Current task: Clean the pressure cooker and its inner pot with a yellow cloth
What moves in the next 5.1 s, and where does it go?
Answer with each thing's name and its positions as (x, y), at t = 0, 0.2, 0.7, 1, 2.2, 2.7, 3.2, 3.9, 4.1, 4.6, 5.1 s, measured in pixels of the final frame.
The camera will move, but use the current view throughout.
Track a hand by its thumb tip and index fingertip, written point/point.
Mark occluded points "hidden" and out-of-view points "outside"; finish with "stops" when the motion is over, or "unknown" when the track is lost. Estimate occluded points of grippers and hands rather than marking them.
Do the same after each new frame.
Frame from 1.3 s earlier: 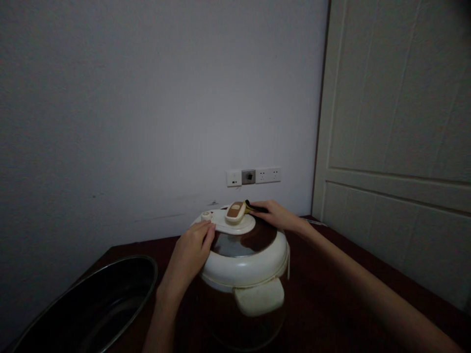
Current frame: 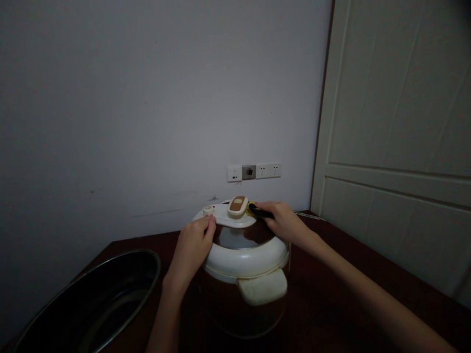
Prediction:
yellow cloth with black trim: (258, 211) (253, 221) (267, 187) (237, 192) (226, 205) (242, 180) (224, 220) (231, 194) (243, 195) (239, 193) (262, 201)
right hand: (267, 219)/(248, 208) (261, 231)/(243, 220) (269, 192)/(261, 183) (237, 191)/(233, 192) (237, 208)/(223, 204) (247, 184)/(237, 178) (232, 219)/(221, 218) (231, 191)/(229, 194) (240, 192)/(237, 194) (237, 190)/(233, 193) (253, 192)/(253, 198)

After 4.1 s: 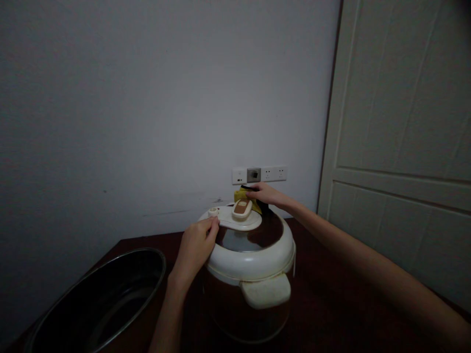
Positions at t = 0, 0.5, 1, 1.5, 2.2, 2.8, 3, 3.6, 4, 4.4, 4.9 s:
yellow cloth with black trim: (248, 197) (244, 195) (267, 204) (257, 208) (233, 197) (243, 221) (251, 178) (229, 210) (233, 218) (265, 200) (254, 197)
right hand: (245, 195)/(241, 196) (242, 192)/(238, 195) (258, 195)/(258, 201) (251, 203)/(250, 200) (234, 198)/(233, 196) (250, 225)/(241, 214) (252, 183)/(249, 176) (229, 210)/(226, 211) (236, 222)/(225, 221) (269, 199)/(260, 196) (252, 201)/(250, 189)

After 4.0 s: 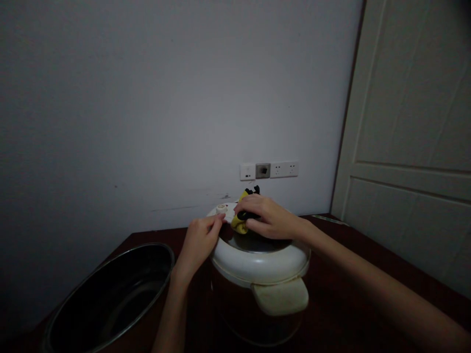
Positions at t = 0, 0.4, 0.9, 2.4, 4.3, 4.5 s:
yellow cloth with black trim: (244, 217) (279, 198) (265, 194) (250, 219) (224, 197) (220, 197)
left hand: (222, 216)/(229, 217) (223, 216)/(229, 219) (224, 216)/(228, 219) (219, 214)/(226, 221) (229, 199)/(231, 202) (225, 199)/(228, 200)
right hand: (247, 221)/(235, 219) (283, 197)/(273, 193) (263, 198)/(261, 185) (266, 234)/(243, 233) (296, 225)/(289, 218) (297, 226)/(289, 220)

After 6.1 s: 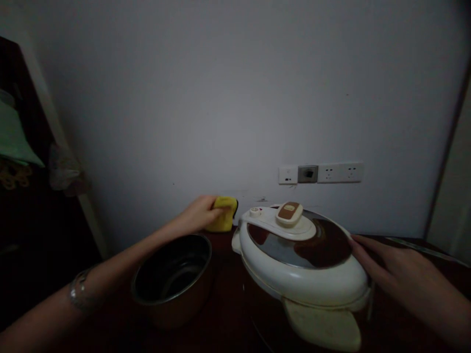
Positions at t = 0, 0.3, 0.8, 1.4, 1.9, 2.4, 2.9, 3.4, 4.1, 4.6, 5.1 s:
yellow cloth with black trim: (223, 214) (266, 203) (260, 216) (258, 183) (264, 208) (262, 227) (234, 194) (272, 231) (329, 269) (347, 193) (306, 205)
left hand: (229, 211)/(230, 214) (264, 208)/(270, 207) (263, 234)/(269, 228) (260, 190)/(258, 193) (263, 221)/(275, 220) (260, 247)/(274, 227) (241, 203)/(238, 203) (281, 249)/(277, 235) (342, 283)/(347, 270) (282, 216)/(295, 209) (262, 224)/(274, 219)
right hand: (352, 245)/(342, 241) (350, 245)/(342, 245) (351, 244)/(343, 245) (350, 243)/(344, 249) (350, 242)/(345, 247) (350, 241)/(344, 246) (351, 242)/(346, 248) (353, 243)/(347, 248) (339, 302)/(316, 227) (348, 202)/(341, 189) (299, 211)/(289, 207)

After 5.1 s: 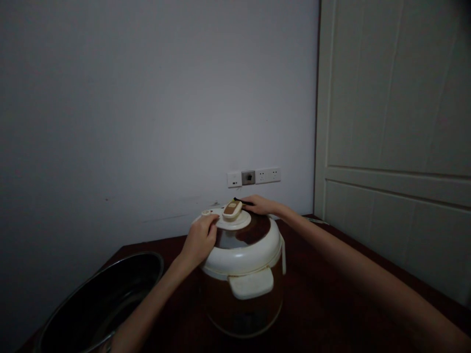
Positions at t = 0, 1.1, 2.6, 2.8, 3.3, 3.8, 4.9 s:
yellow cloth with black trim: (245, 203) (250, 203) (224, 212) (230, 224) (222, 212) (240, 240) (278, 281)
left hand: (212, 224)/(221, 217) (215, 227)/(225, 210) (210, 231)/(212, 210) (210, 231)/(212, 211) (209, 232)/(213, 210) (205, 222)/(212, 213) (196, 234)/(199, 239)
right hand: (241, 208)/(234, 206) (250, 198)/(249, 190) (233, 214)/(227, 213) (240, 217)/(232, 214) (231, 215)/(224, 210) (248, 248)/(237, 235) (294, 284)/(275, 268)

